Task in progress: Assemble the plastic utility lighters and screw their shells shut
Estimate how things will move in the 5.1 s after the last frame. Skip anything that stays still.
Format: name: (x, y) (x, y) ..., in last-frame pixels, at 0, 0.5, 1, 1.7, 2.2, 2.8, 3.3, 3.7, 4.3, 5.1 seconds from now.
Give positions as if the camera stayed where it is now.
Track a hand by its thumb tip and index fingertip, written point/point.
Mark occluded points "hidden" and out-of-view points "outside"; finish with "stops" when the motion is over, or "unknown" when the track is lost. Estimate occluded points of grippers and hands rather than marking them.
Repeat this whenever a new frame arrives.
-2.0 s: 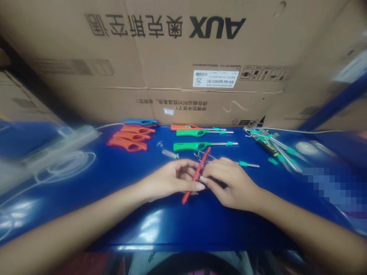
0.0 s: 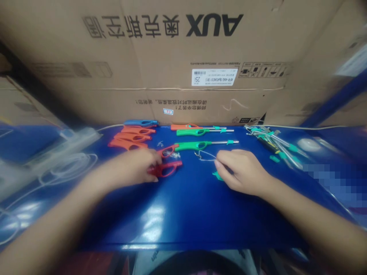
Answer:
red lighter shell half: (163, 152) (159, 150) (158, 165) (135, 136) (141, 131) (135, 130) stops
red lighter shell half: (161, 170) (155, 172) (157, 172) (133, 142) (138, 136) (133, 136) stops
metal nozzle tube with teal slider and hose: (225, 164) (224, 164) (225, 164) (223, 162) (221, 164) (226, 161) (241, 183) (230, 179) (218, 176) (211, 174)
black piezo igniter with white wire: (197, 154) (196, 154) (196, 155) (198, 156) (198, 155) (205, 162) (203, 165) (200, 168) (196, 173) (192, 173)
teal plastic trigger: (217, 176) (217, 176) (217, 176) (217, 176) (217, 176) (217, 176) (222, 186) (200, 192) (172, 161) (172, 161)
left hand: (155, 177)/(160, 171) (155, 157)/(159, 152) (154, 171)/(162, 166) (133, 145)/(135, 139) (153, 137)/(160, 127) (201, 165)/(207, 162) (219, 189)/(221, 183) (199, 195)/(202, 194) (198, 179)/(200, 174) (191, 175)/(193, 176)
right hand: (217, 163)/(225, 172) (217, 163)/(223, 171) (218, 162)/(224, 171) (217, 161)/(221, 167) (213, 163)/(214, 165) (219, 161)/(219, 163) (219, 161)/(221, 165) (217, 162)/(219, 166) (205, 176)/(205, 180) (199, 176)/(201, 177)

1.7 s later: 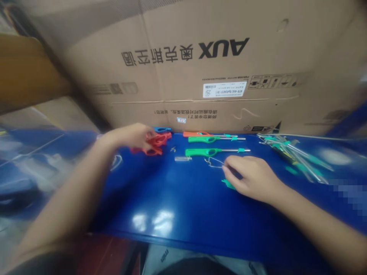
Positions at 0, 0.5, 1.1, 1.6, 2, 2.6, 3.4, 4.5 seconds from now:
metal nozzle tube with teal slider and hose: (231, 169) (229, 170) (234, 168) (249, 190) (238, 186) (226, 181) (219, 180) (224, 186)
black piezo igniter with white wire: (207, 161) (207, 161) (214, 168) (212, 171) (209, 173) (205, 177) (201, 178) (201, 182)
teal plastic trigger: (227, 183) (227, 183) (227, 183) (231, 192) (208, 196) (184, 165) stops
left hand: (151, 149)/(153, 144) (168, 142)/(173, 134) (211, 171)/(217, 169) (227, 196)/(229, 189) (207, 199)/(210, 198) (207, 183)/(209, 179) (201, 180)/(202, 181) (201, 186)/(205, 182)
right hand: (225, 168)/(229, 173) (221, 169)/(223, 171) (228, 168)/(228, 170) (228, 168)/(230, 171) (225, 169)/(228, 172) (213, 181)/(213, 184) (208, 181)/(210, 182) (215, 186)/(208, 180)

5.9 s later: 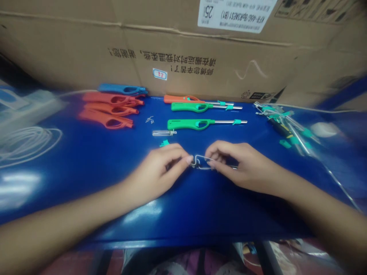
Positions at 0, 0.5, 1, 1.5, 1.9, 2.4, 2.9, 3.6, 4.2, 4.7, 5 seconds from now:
metal nozzle tube with teal slider and hose: (232, 167) (226, 168) (222, 168) (240, 169) (238, 165) stops
black piezo igniter with white wire: (193, 161) (190, 156) (186, 148) (185, 148) (190, 149) (187, 147) (188, 149) (188, 148) (187, 148) (190, 153) (188, 149)
left hand: (192, 159)/(191, 170) (191, 153)/(190, 168) (186, 144)/(186, 156) (186, 144)/(185, 148) (186, 145)/(188, 145) (181, 147)/(186, 146) (182, 147)/(187, 147) (181, 148)/(185, 147) (180, 148)/(184, 147) (186, 150)/(188, 151) (184, 148)/(186, 147)
right hand: (210, 163)/(208, 164) (209, 166)/(197, 155) (214, 166)/(215, 124) (233, 168)/(234, 170) (228, 167)/(229, 168) stops

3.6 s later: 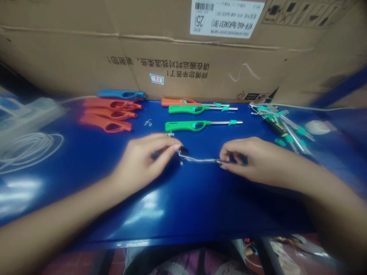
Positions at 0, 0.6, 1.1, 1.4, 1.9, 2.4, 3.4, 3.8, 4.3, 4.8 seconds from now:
metal nozzle tube with teal slider and hose: (235, 162) (235, 162) (233, 164) (233, 162) (232, 164) (232, 161) (220, 161) stops
black piezo igniter with white wire: (183, 149) (183, 149) (186, 153) (184, 150) (189, 156) (188, 155) (190, 157) stops
left hand: (177, 148)/(181, 148) (176, 149)/(180, 148) (182, 151)/(184, 151) (180, 148)/(182, 148) (185, 155)/(187, 154) (189, 155)/(190, 152) (192, 161)/(193, 154) (193, 162)/(194, 159) stops
right hand: (225, 165)/(226, 166) (225, 165)/(226, 166) (222, 167)/(223, 168) (223, 166)/(224, 166) (221, 166)/(222, 168) (220, 164)/(222, 168) (202, 162)/(197, 161) (201, 165)/(200, 162) (204, 159)/(205, 166) (202, 162)/(204, 157)

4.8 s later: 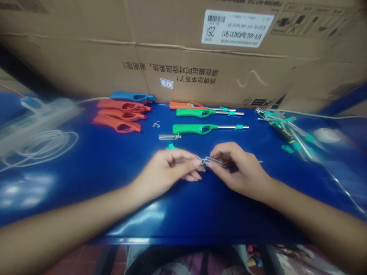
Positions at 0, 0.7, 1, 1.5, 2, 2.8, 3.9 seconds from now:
left hand: (203, 163)/(203, 163) (200, 156)/(201, 158) (201, 157)/(202, 159) (204, 164)/(203, 161) (208, 170)/(201, 162) (206, 169)/(202, 162) (206, 173)/(204, 167)
right hand: (209, 165)/(212, 160) (212, 166)/(213, 168) (211, 167)/(213, 169) (211, 167)/(213, 169) (211, 165)/(213, 168) (211, 167)/(214, 168) (206, 172)/(209, 171)

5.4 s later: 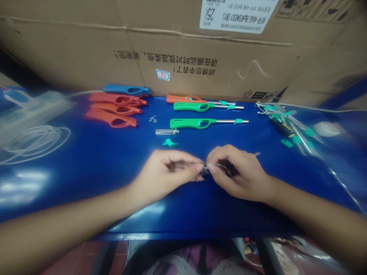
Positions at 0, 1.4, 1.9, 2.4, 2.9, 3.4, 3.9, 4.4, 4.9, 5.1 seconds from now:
black piezo igniter with white wire: (204, 168) (203, 167) (202, 167) (202, 167) (200, 167) (200, 166) (187, 159) (183, 159) (196, 165) (197, 164)
left hand: (206, 169)/(206, 168) (205, 167)/(207, 164) (202, 167)/(206, 164) (201, 170)/(207, 170) (198, 169)/(205, 170) (195, 171)/(207, 169) (187, 167)/(193, 156) (187, 162)/(189, 165) (194, 167)/(197, 167) (197, 166)/(198, 168)

